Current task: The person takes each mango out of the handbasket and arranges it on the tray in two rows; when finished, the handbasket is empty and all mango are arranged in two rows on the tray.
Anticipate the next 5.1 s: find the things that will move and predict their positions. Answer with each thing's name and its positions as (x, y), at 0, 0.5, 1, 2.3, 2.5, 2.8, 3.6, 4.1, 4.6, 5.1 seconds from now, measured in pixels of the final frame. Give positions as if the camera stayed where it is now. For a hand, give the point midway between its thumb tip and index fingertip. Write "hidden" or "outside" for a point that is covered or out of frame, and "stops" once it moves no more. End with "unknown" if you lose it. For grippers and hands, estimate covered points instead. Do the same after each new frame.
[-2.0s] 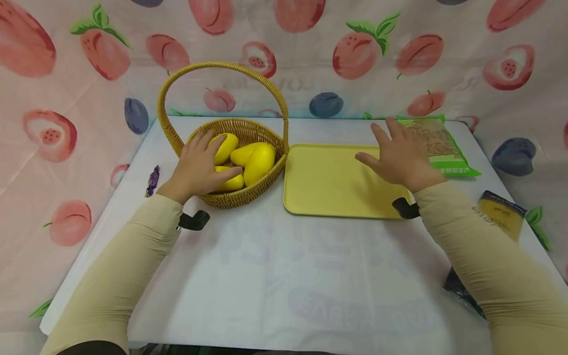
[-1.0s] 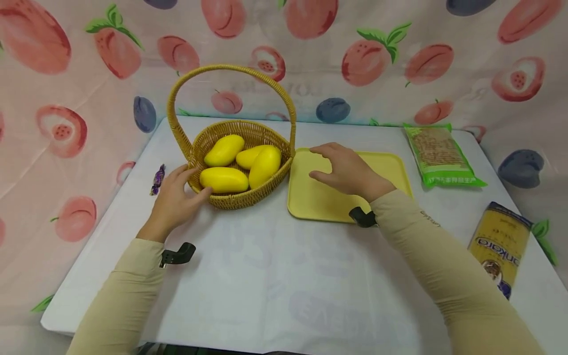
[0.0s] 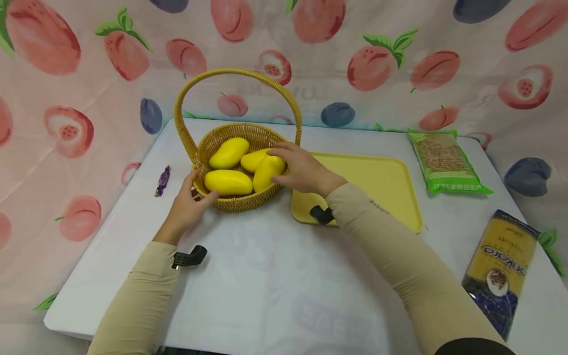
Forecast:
yellow mango: (268, 172) (266, 173) (265, 174) (273, 168) (277, 167) (284, 166) (314, 165) (327, 162) (326, 161) (320, 161)
right hand: (271, 167) (266, 166) (264, 166) (278, 162) (284, 164) (294, 166) (326, 166) (337, 161) (336, 160) (329, 160)

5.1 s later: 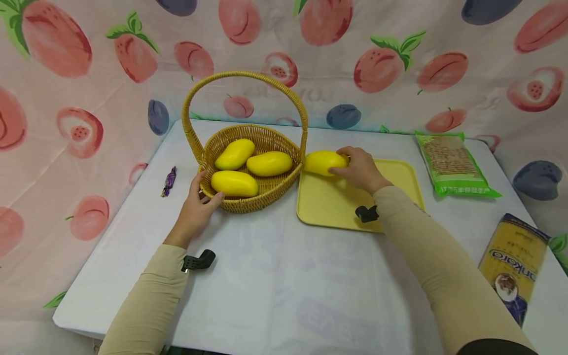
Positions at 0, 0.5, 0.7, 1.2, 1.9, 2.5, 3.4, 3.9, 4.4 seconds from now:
right hand: (334, 161) (334, 159) (335, 158) (331, 157) (331, 155) (331, 155) (331, 156) (315, 161) (291, 163)

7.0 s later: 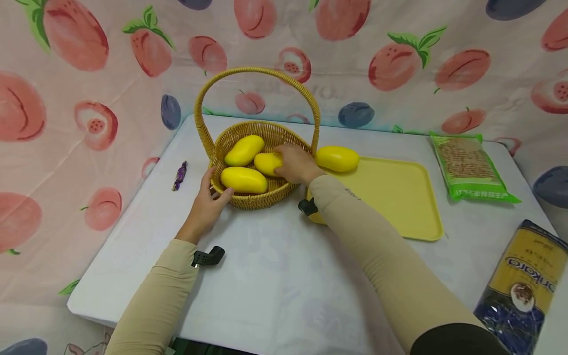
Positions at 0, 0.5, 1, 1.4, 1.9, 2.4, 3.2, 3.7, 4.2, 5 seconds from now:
yellow mango: (271, 164) (270, 165) (269, 165) (268, 157) (270, 154) (285, 162) (313, 180) (327, 190) (332, 196) (335, 206)
right hand: (274, 159) (274, 159) (273, 160) (271, 157) (275, 155) (292, 164) (321, 183) (335, 193) (340, 199) (342, 207)

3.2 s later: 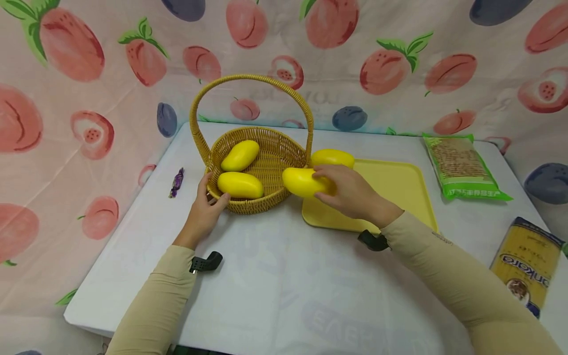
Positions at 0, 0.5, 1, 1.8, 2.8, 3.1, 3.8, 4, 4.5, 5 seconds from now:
yellow mango: (307, 182) (321, 193) (326, 199) (330, 208) (326, 211) (325, 212) (323, 212) stops
right hand: (315, 186) (329, 195) (335, 201) (337, 209) (333, 212) (332, 213) (330, 213) (330, 212) (328, 208) (316, 186)

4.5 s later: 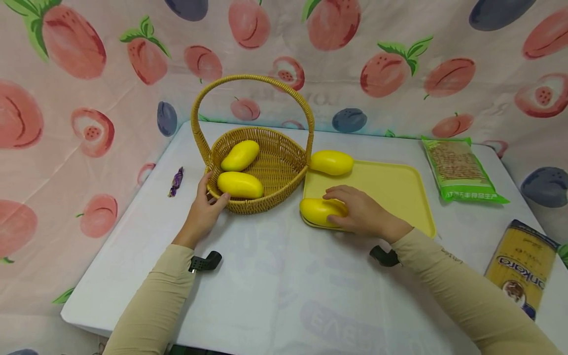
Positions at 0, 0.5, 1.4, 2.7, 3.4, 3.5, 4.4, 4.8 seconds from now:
right hand: (327, 209) (316, 187) (262, 173) (246, 184) (246, 183) (246, 183) (247, 179) (248, 175)

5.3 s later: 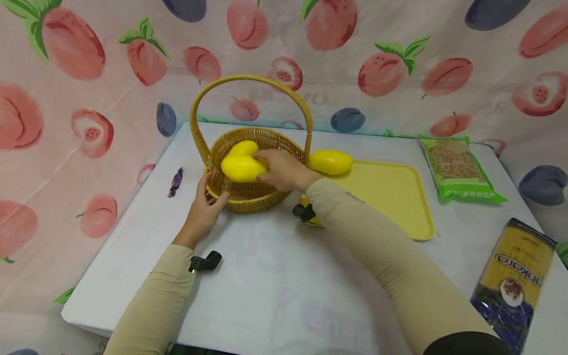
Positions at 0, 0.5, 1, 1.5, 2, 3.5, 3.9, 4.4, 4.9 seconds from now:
yellow mango: (244, 169) (263, 168) (290, 169) (318, 168) (339, 168) (393, 170) (398, 172) (400, 176) (401, 177)
right hand: (256, 166) (275, 166) (303, 168) (332, 168) (353, 169) (403, 171) (409, 172) (410, 176) (412, 177)

